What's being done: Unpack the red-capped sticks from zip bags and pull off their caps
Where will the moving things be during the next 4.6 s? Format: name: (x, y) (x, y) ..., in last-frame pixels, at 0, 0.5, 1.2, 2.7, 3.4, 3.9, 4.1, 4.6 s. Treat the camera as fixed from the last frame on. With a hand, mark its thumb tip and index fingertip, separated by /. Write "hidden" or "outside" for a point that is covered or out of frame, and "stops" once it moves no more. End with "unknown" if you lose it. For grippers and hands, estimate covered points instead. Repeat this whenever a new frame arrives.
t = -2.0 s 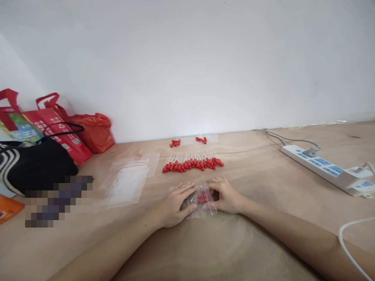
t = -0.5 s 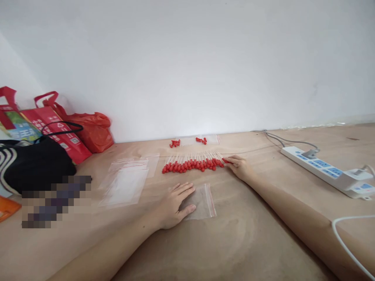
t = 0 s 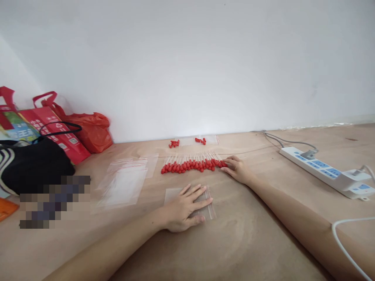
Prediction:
clear zip bag: (196, 203) (187, 208) hidden (108, 202) stops
red cap: hidden hidden hidden (174, 166) (191, 186) (193, 182) (193, 185) (192, 186)
clear stick: hidden hidden hidden (183, 159) (200, 185) (198, 182) (198, 185) (199, 186)
left hand: (206, 222)/(215, 202) (192, 198)/(189, 186) unknown
right hand: (222, 168)/(221, 163) (205, 208)/(199, 198) (207, 201)/(202, 197) (209, 193)/(203, 182) (202, 187)/(202, 186) (199, 183)/(197, 181) (199, 185)/(199, 185) (200, 187)/(200, 188)

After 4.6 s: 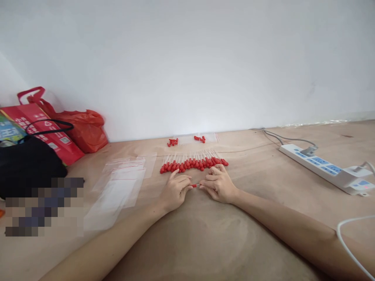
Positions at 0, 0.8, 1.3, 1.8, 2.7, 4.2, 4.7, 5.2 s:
red cap: (193, 186) (170, 178) (175, 180) stops
clear stick: (200, 186) (210, 173) (208, 180) stops
red cap: hidden hidden hidden (166, 168) (196, 188) (196, 191) (183, 186) (173, 178)
clear stick: hidden hidden hidden (168, 159) (205, 185) (202, 190) (208, 181) (212, 178)
left hand: (191, 185)/(191, 191) (172, 180)/(173, 175) (179, 184)/(175, 180) (174, 170)/(171, 166) (189, 188)/(193, 187) (193, 189)/(194, 193) (183, 185)/(185, 186) (175, 179)/(169, 179)
right hand: (201, 187)/(201, 188) (215, 177)/(207, 176) (205, 187)/(204, 184) (217, 171)/(214, 170) (206, 188)/(202, 181) (203, 191)/(204, 192) (211, 184)/(207, 182) (219, 177)/(212, 175)

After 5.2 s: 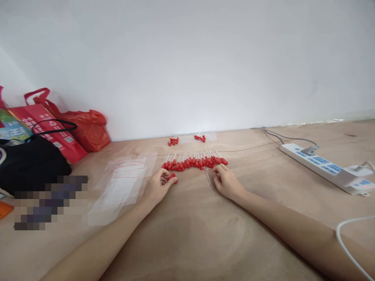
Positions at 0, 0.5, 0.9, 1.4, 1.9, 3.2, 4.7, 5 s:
red cap: (172, 176) (169, 176) (166, 176) (162, 176) stops
red cap: hidden hidden (163, 168) (167, 164) (195, 188) (193, 190) (166, 178) (170, 179)
clear stick: hidden hidden (167, 159) (172, 153) (202, 185) (200, 189) (208, 179) hidden
left hand: (175, 178)/(169, 178) (170, 174)/(167, 174) (170, 168)/(167, 165) (166, 166)/(165, 166) (188, 189)/(193, 192) (190, 190)/(193, 192) (169, 177)/(169, 175) (165, 173)/(162, 168)
right hand: (218, 176)/(211, 174) (208, 179)/(209, 178) (209, 178)/(209, 177) (212, 175)/(209, 170) (204, 186)/(200, 181) (203, 190)/(200, 192) (209, 178)/(207, 179) (209, 178)/(206, 179)

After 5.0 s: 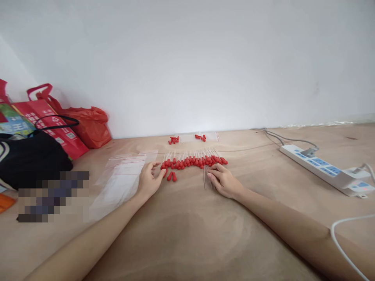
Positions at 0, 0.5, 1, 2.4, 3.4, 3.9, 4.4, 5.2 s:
red cap: (163, 165) (160, 161) (189, 180) (191, 187) (165, 170) hidden hidden hidden
clear stick: (166, 157) (166, 153) (200, 175) (199, 187) (210, 176) hidden hidden hidden
red cap: hidden hidden hidden hidden hidden hidden (164, 158) (191, 184)
clear stick: hidden hidden hidden hidden hidden hidden (170, 148) (200, 182)
left hand: (165, 170)/(162, 166) (159, 164)/(157, 163) (184, 183)/(186, 181) (188, 188)/(192, 191) (167, 170)/(168, 166) (165, 164)/(163, 164) (165, 161)/(163, 163) (191, 187)/(192, 182)
right hand: (209, 177)/(206, 178) (215, 170)/(211, 172) (207, 181)/(202, 170) (203, 186)/(204, 188) (213, 171)/(212, 172) (202, 184)/(204, 173) (207, 173)/(208, 168) (203, 184)/(200, 182)

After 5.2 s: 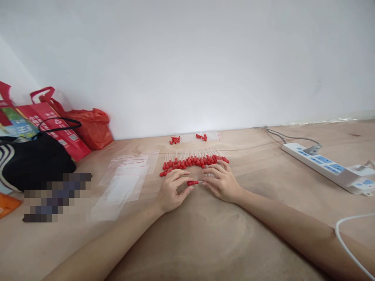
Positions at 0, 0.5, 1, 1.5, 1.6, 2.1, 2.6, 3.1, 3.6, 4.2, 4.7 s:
red cap: (192, 183) (194, 185) (196, 188) (174, 177) (167, 171) (165, 173) hidden hidden hidden hidden hidden
clear stick: (202, 182) (200, 185) (202, 187) (206, 176) (212, 175) (213, 177) hidden hidden hidden hidden hidden
red cap: hidden hidden hidden hidden hidden hidden hidden (160, 155) (193, 182) (194, 185) (194, 187)
clear stick: hidden hidden hidden hidden hidden hidden hidden (166, 145) (204, 180) (201, 185) (202, 186)
left hand: (192, 186)/(194, 182) (195, 186)/(198, 183) (193, 188)/(197, 190) (170, 180)/(174, 177) (166, 175)/(169, 170) (172, 174)/(167, 173) (164, 164)/(161, 163) (160, 159)/(159, 154) (191, 184)/(193, 183) (195, 187)/(197, 186) (192, 187)/(195, 190)
right hand: (204, 183)/(201, 181) (202, 185)/(199, 182) (205, 187)/(203, 187) (214, 176)/(210, 174) (215, 174)/(209, 170) (221, 174)/(216, 173) (212, 177)/(211, 172) (219, 168)/(216, 167) (207, 185)/(203, 176) (205, 186)/(203, 185) (206, 186)/(204, 187)

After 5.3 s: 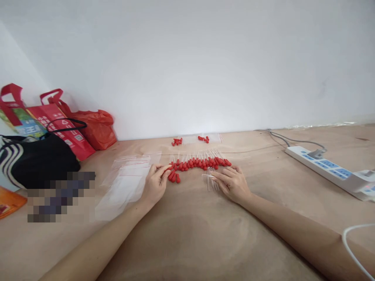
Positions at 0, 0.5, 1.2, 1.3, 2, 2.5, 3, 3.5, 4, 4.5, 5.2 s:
red cap: (169, 169) (161, 171) hidden hidden hidden hidden hidden hidden hidden hidden hidden
clear stick: (208, 176) (216, 179) hidden hidden hidden hidden hidden hidden hidden hidden hidden
red cap: hidden hidden hidden hidden (168, 168) (182, 174) (196, 183) (197, 187) (187, 186) (159, 169) (162, 174)
clear stick: hidden hidden hidden hidden hidden (196, 168) (204, 182) (204, 187) (213, 180) stops
left hand: (167, 171)/(171, 167) (166, 171)/(165, 171) (169, 165)/(164, 170) (172, 164)/(165, 171) (169, 166)/(167, 170) (180, 176)/(180, 176) (195, 185)/(195, 185) (197, 189)/(199, 189) (187, 186)/(191, 188) (161, 171)/(158, 165) (168, 173)/(168, 171)
right hand: (216, 177)/(211, 174) (219, 174)/(215, 173) (217, 172)/(216, 172) (220, 171)/(218, 173) (217, 174)/(216, 175) (213, 177)/(214, 163) (206, 185)/(201, 181) (207, 187)/(202, 187) (214, 181)/(211, 181) (221, 174)/(217, 172) (214, 176)/(212, 173)

